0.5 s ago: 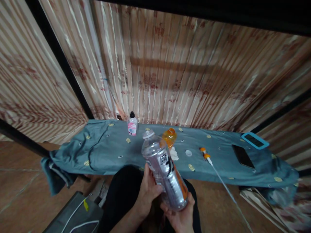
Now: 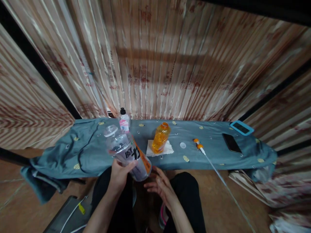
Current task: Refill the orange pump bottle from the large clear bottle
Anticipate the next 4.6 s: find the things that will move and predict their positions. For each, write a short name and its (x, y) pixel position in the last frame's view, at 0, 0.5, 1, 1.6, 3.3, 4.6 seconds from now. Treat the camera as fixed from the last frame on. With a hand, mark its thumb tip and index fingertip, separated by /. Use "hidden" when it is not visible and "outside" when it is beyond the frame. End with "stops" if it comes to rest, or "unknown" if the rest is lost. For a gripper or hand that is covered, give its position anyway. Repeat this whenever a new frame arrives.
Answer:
large clear plastic bottle: (128, 154) (133, 136) (136, 135) (139, 134) (136, 135) (134, 137)
small clear bottle cap: (183, 145) (182, 144) (177, 151) (140, 120) (180, 150) (176, 145)
left hand: (137, 160)/(129, 154) (140, 141)/(132, 133) (141, 143)/(133, 135) (142, 143)/(134, 133) (141, 144)/(133, 134) (162, 156)/(149, 140)
right hand: (158, 178)/(153, 168) (181, 146)/(184, 141) (175, 152)/(176, 150) (140, 127)/(141, 124) (178, 147)/(178, 146) unknown

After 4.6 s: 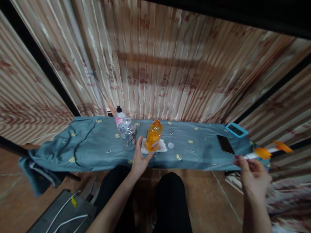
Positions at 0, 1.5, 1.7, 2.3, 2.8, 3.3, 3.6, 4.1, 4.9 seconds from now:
left hand: (152, 151)/(141, 137) (157, 141)/(151, 130) stops

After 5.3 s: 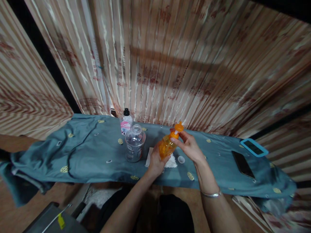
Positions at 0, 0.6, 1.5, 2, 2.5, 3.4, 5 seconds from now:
orange pump head with tube: (177, 130) (177, 131) (175, 130) (176, 130) (178, 129) (170, 126) (177, 130)
white paper tissue: (169, 162) (169, 162) (169, 162) (169, 162) (169, 162) (187, 146) (178, 142)
right hand: (170, 138)/(171, 132) (169, 138)/(171, 131) (168, 134)/(169, 131) (168, 138)/(167, 136) (170, 135)/(169, 133) (184, 146)/(183, 144) (172, 151)/(182, 137)

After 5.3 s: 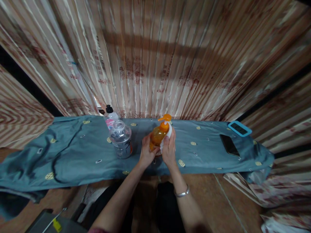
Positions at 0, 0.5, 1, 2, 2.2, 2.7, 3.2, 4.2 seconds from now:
orange pump head with tube: (166, 121) (162, 122) (159, 120) (168, 121) (167, 122) (166, 121) (156, 120) (165, 118)
white paper tissue: (168, 133) (165, 129) (158, 125) (169, 132) (160, 122) (155, 124) (151, 134) (142, 151)
left hand: (158, 148)/(153, 134) (160, 147)/(152, 133) (160, 146)/(150, 133) (163, 148)/(157, 134) (164, 149)/(158, 135) (164, 149)/(154, 131) (159, 149)/(146, 132) (165, 147)/(153, 130)
right hand: (167, 137)/(171, 127) (163, 133)/(164, 126) (163, 130)/(161, 122) (158, 140)/(167, 128) (157, 136)/(167, 125) (158, 137)/(162, 125) unknown

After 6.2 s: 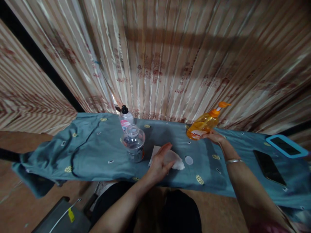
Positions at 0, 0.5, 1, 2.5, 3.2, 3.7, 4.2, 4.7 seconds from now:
pink-labelled bottle with black cap: (126, 120) (126, 120) (126, 120) (167, 147) stops
left hand: (174, 162)/(173, 146) (162, 169)/(164, 156) (170, 169)/(172, 172) (172, 155)/(165, 141) stops
right hand: (198, 129)/(196, 128) (202, 158)/(203, 152) (133, 114)/(132, 109) (169, 139)/(170, 135) (170, 145)/(170, 135) (171, 145)/(172, 134) (169, 144)/(173, 132) (169, 143)/(175, 134)

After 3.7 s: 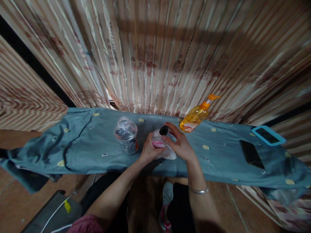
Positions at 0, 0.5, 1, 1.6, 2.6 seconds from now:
right hand: (162, 136)/(163, 126) (160, 135)/(164, 124) (160, 134)/(165, 126) (162, 133)/(164, 126) (167, 135)/(174, 121)

